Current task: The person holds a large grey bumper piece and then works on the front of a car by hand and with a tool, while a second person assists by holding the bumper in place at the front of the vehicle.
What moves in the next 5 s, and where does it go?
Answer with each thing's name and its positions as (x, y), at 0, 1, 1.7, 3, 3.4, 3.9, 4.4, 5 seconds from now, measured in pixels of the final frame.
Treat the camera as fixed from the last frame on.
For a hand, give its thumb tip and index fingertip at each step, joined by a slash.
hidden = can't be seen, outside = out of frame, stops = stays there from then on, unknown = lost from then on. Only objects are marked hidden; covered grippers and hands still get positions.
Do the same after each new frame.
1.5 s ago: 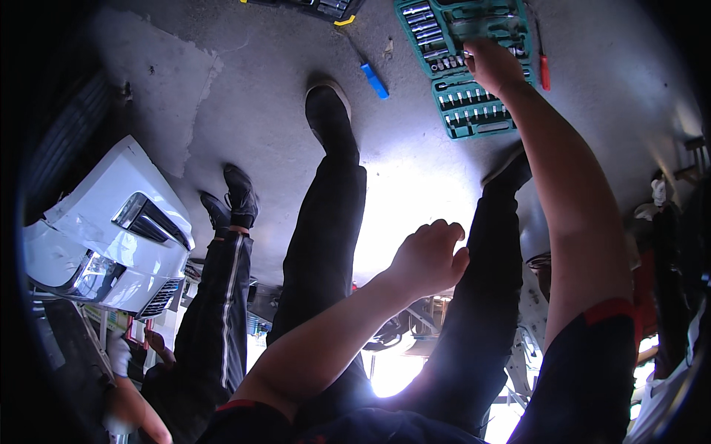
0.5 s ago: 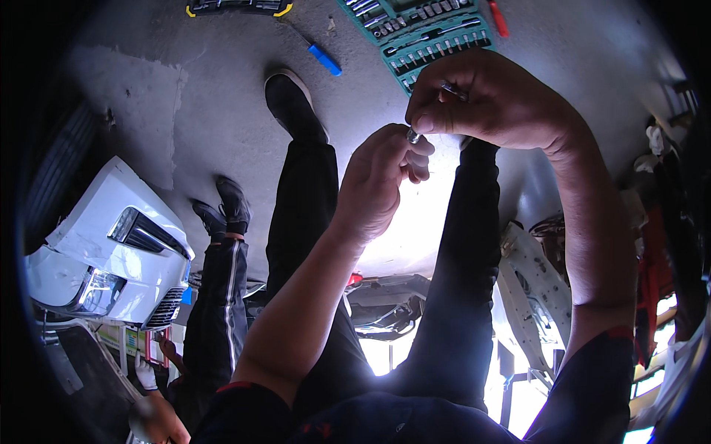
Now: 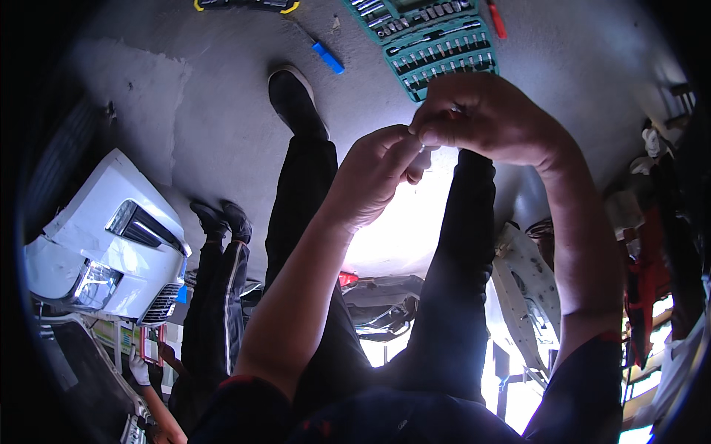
metal T-handle socket wrench: (453, 110) outside outside (294, 380) (260, 369) (220, 359) (166, 319) (155, 302)
left hand: (417, 137)/(427, 149) outside (329, 440)/(333, 430) (298, 377)/(299, 378) (259, 370)/(263, 369) (220, 356)/(222, 355) (185, 331)/(188, 331) (156, 312)/(159, 313)
right hand: (427, 138)/(429, 134) outside outside (289, 383)/(289, 382) (258, 370)/(257, 369) (221, 363)/(219, 361) (161, 320)/(162, 317) (149, 302)/(153, 301)

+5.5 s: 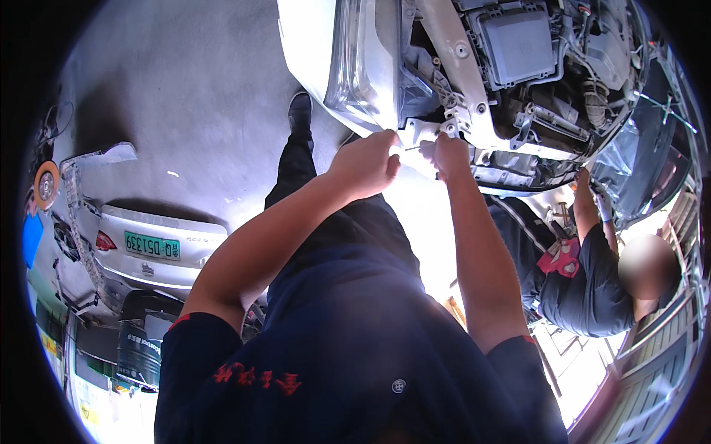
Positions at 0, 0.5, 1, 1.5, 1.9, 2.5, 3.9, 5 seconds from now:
metal T-handle socket wrench: (420, 147) hidden hidden hidden (421, 213) (445, 204) (436, 169) (485, 185)
white front bumper with chrome grille: (489, 183) (489, 183) (474, 180) (469, 179) (456, 175) (456, 169) (473, 168) (459, 165)
left hand: (394, 153)/(389, 148) (454, 178)/(453, 175) (393, 175)/(391, 179) (362, 176)/(361, 179) (424, 133)/(423, 127) (424, 123)/(412, 118) (416, 123)/(412, 122) (413, 114)/(409, 112)
right hand: (441, 132)/(428, 143) (441, 142)/(444, 139) (436, 137)/(435, 132) (440, 135)/(441, 132) (426, 197)/(424, 195) (455, 200)/(451, 197) (448, 169)/(448, 172) (500, 172)/(493, 177)

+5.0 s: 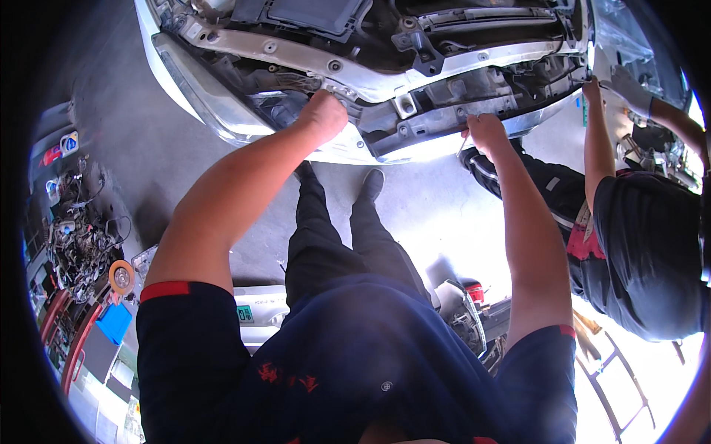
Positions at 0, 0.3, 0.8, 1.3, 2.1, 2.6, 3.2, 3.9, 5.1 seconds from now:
metal T-handle socket wrench: (464, 140) (457, 132) (483, 126) (505, 121) (500, 119) (505, 114) (511, 107) (440, 228) hidden
right hand: (469, 115)/(469, 127) (461, 114)/(458, 125) (463, 118)/(465, 117) (508, 103)/(508, 113) (504, 103)/(502, 110) (509, 105)/(508, 109) (515, 106)/(514, 102) (438, 200)/(432, 212) (404, 128)/(412, 129)

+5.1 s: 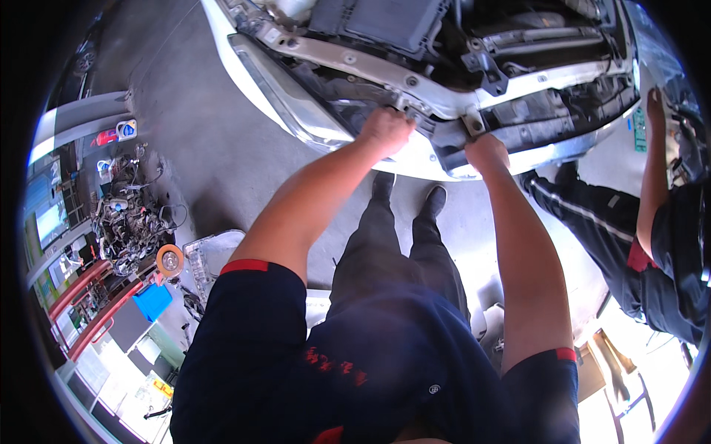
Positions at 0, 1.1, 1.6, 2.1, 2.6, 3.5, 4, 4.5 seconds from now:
metal T-handle socket wrench: hidden (483, 172) (480, 171) (475, 169) (471, 155) (471, 147) (472, 148) (458, 161)
white front bumper with chrome grille: (511, 155) (532, 149) (530, 148) (530, 147) (522, 148) (515, 150) (522, 150) (511, 151)
right hand: (471, 144)/(478, 146) (484, 156)/(483, 152) (480, 151)/(489, 145) (476, 151)/(484, 156) (472, 148)/(476, 147) (476, 160)/(473, 153) (480, 148)/(477, 147) (475, 157)/(466, 155)

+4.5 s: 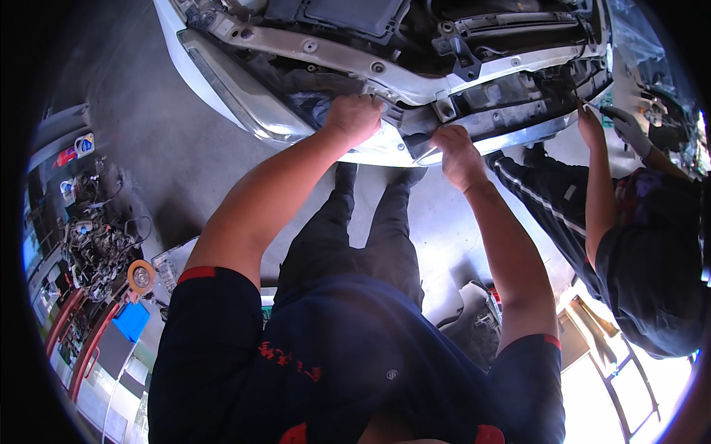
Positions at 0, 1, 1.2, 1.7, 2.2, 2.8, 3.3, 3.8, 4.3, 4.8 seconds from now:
metal T-handle socket wrench: (430, 150) (443, 157) (447, 137) (445, 135) (439, 152) (449, 144) (447, 161) (451, 139) (452, 128) (455, 249)
white front bumper with chrome grille: (485, 138) (492, 137) (492, 138) (495, 135) (505, 133) (497, 134) (495, 136) (497, 135) (506, 131) (488, 134)
left hand: (374, 118)/(369, 112) (379, 121)/(373, 116) (384, 124)/(374, 121) (408, 143)/(412, 138) (443, 139)/(441, 136) (436, 144)/(433, 144) (449, 145)/(446, 139) (445, 139)/(443, 136) (449, 141)/(443, 138) (445, 133)/(439, 132)
right hand: (447, 145)/(438, 144) (446, 140)/(444, 140) (450, 137)/(447, 131) (447, 138)/(449, 130) (459, 135)/(449, 134) (452, 138)/(451, 132) (457, 145)/(452, 146) (456, 139)/(455, 135) (463, 134)/(456, 137) (454, 254)/(458, 249)

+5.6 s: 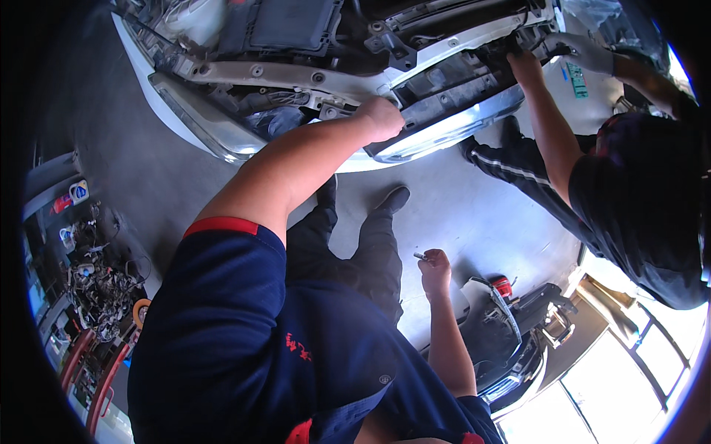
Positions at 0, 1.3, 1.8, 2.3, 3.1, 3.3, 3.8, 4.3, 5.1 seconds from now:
metal T-handle socket wrench: (422, 258) (399, 282) (399, 283) (400, 284) (402, 285) (404, 284) (409, 280) (409, 282) (440, 136)
white front bumper with chrome grille: (439, 128) (446, 128) (451, 129) (452, 130) (454, 132) (453, 133) (452, 127) (449, 128) (426, 135)
left hand: (397, 128)/(385, 128) (385, 122)/(376, 117) (384, 118)/(373, 114) (385, 116)/(374, 110) (388, 116)/(377, 109) (388, 118)/(378, 112) (387, 120)/(378, 114) (390, 124)/(380, 115) (302, 174)/(307, 185)
right hand: (420, 262)/(425, 255) (395, 285)/(402, 281) stops

